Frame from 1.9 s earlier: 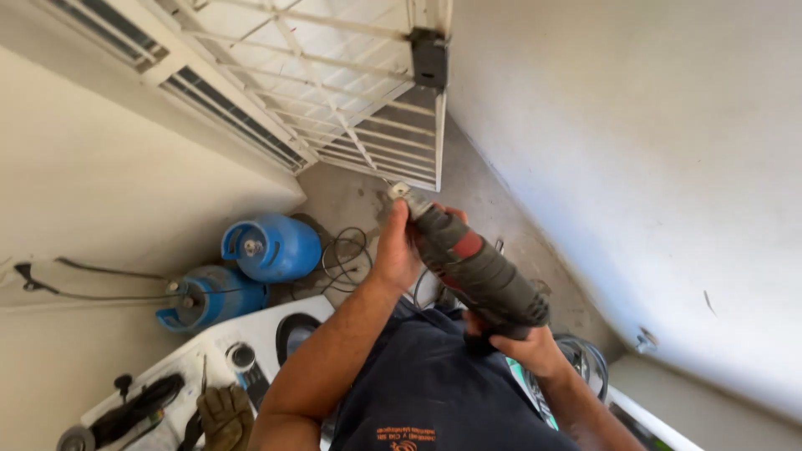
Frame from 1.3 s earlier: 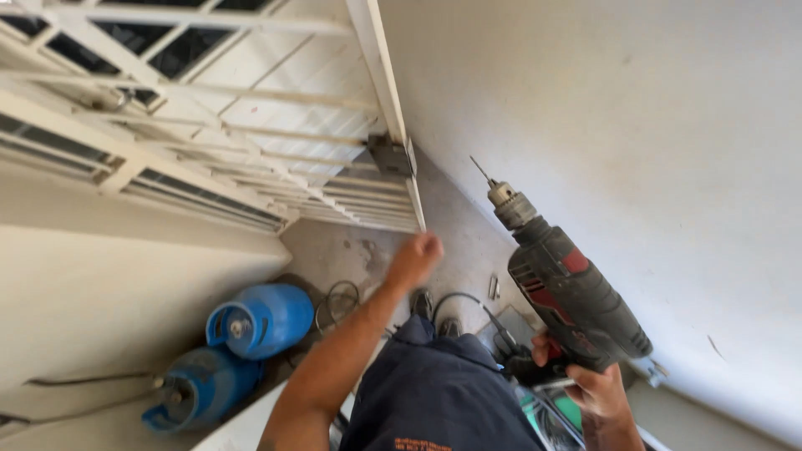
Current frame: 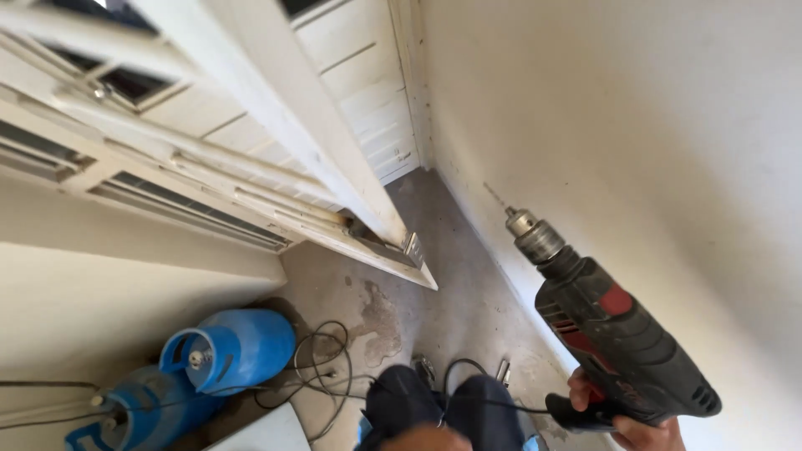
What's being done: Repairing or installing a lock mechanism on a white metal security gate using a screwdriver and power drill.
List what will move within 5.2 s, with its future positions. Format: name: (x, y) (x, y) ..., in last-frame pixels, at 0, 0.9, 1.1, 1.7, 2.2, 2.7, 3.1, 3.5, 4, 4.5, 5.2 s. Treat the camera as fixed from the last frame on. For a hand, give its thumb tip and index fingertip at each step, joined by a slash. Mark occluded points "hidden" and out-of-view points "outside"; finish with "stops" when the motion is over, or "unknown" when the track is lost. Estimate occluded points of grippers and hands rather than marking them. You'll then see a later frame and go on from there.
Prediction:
black and red corded power drill: (614, 336) (566, 320) (567, 335) (576, 403) (557, 390) (549, 411) (538, 413) (528, 407) (521, 407) stops
white metal security gate with lock: (282, 169) (282, 169) (282, 169) (265, 213) (299, 237) (276, 258) (277, 259) (268, 264) (254, 265) (252, 264) (251, 258)
right hand: (620, 419)/(585, 375) (512, 284)/(521, 287) (523, 292)/(538, 296) (582, 444)/(586, 434) (564, 414)/(547, 391) (579, 427)/(578, 383) outside/(645, 413) (595, 443)/(610, 386) outside/(572, 392) outside/(559, 398) outside/(558, 397)

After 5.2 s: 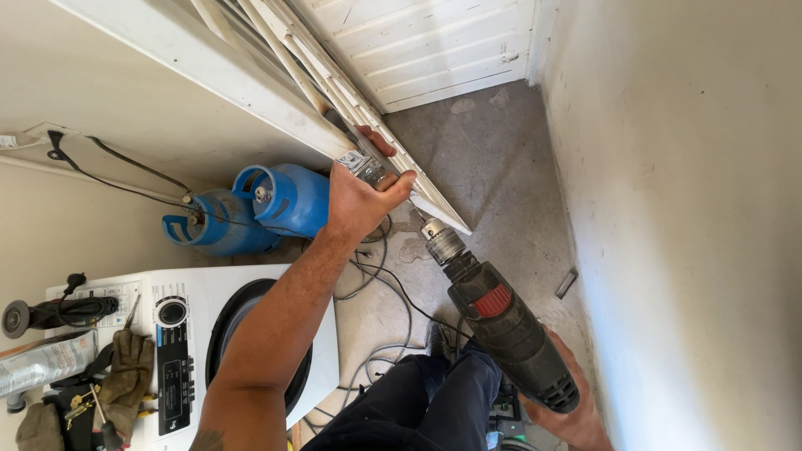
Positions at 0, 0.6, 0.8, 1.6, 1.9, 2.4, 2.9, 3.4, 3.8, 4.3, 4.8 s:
black and red corded power drill: (501, 321) (498, 321) (498, 320) (494, 321) (491, 322) (487, 326) stops
left hand: (412, 176)/(375, 132) (412, 174)/(387, 144) (411, 174)/(386, 144) (411, 173)/(381, 137) (407, 176)/(382, 139) (407, 176)/(383, 140) (406, 177)/(381, 142) (406, 178)/(380, 140) stops
right hand: (521, 391)/(549, 325) (516, 392)/(546, 326) (514, 391)/(543, 328) (512, 391)/(538, 327) (504, 393)/(532, 324) stops

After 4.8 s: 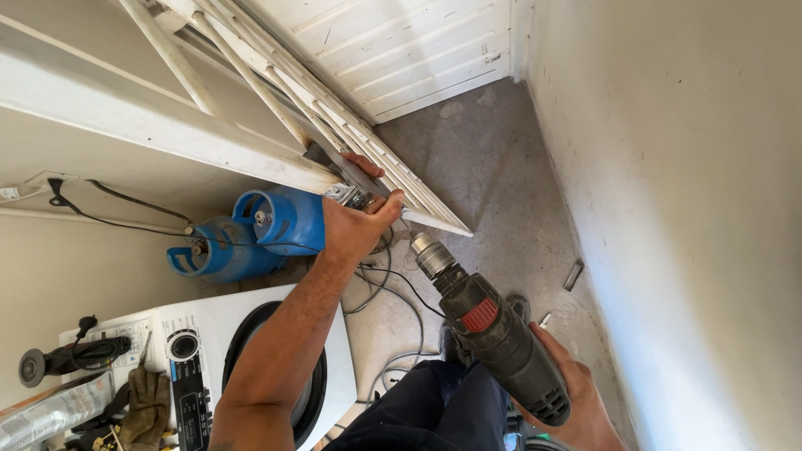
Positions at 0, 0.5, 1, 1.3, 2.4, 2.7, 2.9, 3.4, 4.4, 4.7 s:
black and red corded power drill: (490, 332) (491, 332) (492, 331) (485, 322) (478, 413) outside outside outside (104, 412) (112, 408)
white metal security gate with lock: (276, 109) (277, 106) (279, 104) (279, 103) (405, 116) stops
left hand: (396, 193)/(361, 154) (399, 192)/(364, 154) (397, 189)/(365, 154) (397, 189)/(366, 159) (280, 448)/(375, 357) outside outside outside outside outside
right hand: (512, 396)/(537, 322) (513, 394)/(537, 323) (515, 393)/(541, 321) (513, 388)/(533, 313) outside outside outside outside outside/(67, 406) (87, 447)/(78, 401)

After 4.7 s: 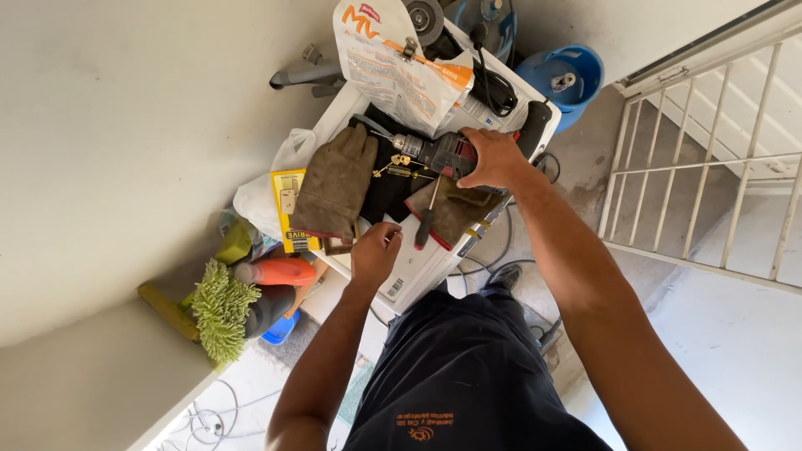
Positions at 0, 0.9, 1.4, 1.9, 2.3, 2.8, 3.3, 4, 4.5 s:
black and red corded power drill: (454, 155) (474, 160) stops
black and red handled screwdriver: (427, 219) (479, 190) (496, 223) (629, 318) (790, 415) outside outside outside outside
small metal screw: hidden hidden hidden (637, 254) outside outside outside outside outside
left hand: (400, 237)/(398, 231) (406, 258)/(403, 259) (421, 240)/(419, 234) (630, 249)/(638, 249) outside outside outside outside outside
right hand: (456, 185)/(462, 129) (471, 195)/(473, 187) (497, 228)/(499, 224) (656, 355)/(672, 320) outside outside outside outside outside

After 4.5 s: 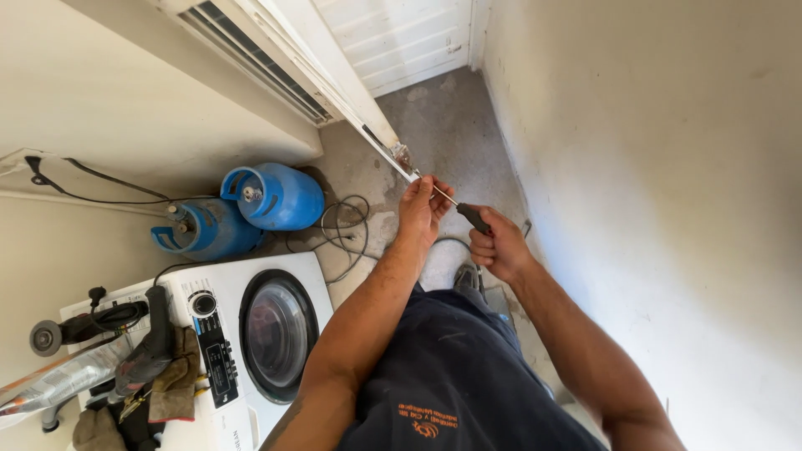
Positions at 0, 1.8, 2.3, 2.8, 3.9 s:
black and red handled screwdriver: (465, 210) (452, 221) (443, 222) stops
left hand: (427, 176)/(434, 177) (420, 182)/(430, 188) (415, 182)/(424, 188) (417, 181)/(424, 187) (417, 189)/(425, 194)
right hand: (481, 213)/(467, 203) (471, 227)/(454, 217) (443, 251)/(449, 214) (467, 225)/(451, 212) (461, 231)/(447, 219)

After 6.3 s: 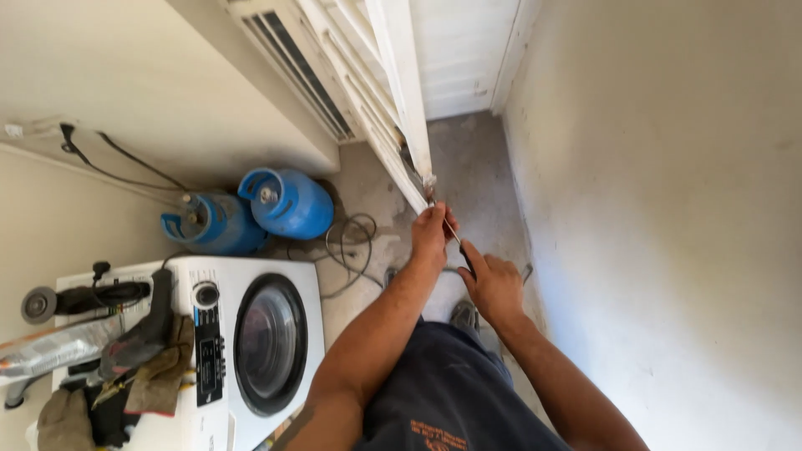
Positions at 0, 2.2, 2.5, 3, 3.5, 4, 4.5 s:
white metal security gate with lock: (386, 103) (393, 118) (387, 116) (390, 115) (390, 115) (385, 106) (385, 106)
black and red handled screwdriver: (462, 249) (473, 238) (469, 236) (472, 236) (463, 240) (463, 240) (481, 248)
left hand: (442, 199)/(449, 205) (451, 196)/(456, 201) (448, 195)/(452, 202) (445, 204)/(432, 201) (438, 190)/(407, 160) stops
right hand: (460, 265)/(467, 235) (491, 246)/(480, 230) (476, 253)/(480, 241) (488, 241)/(474, 230) (473, 251)/(467, 233) (462, 253)/(461, 230) (478, 262)/(480, 237)

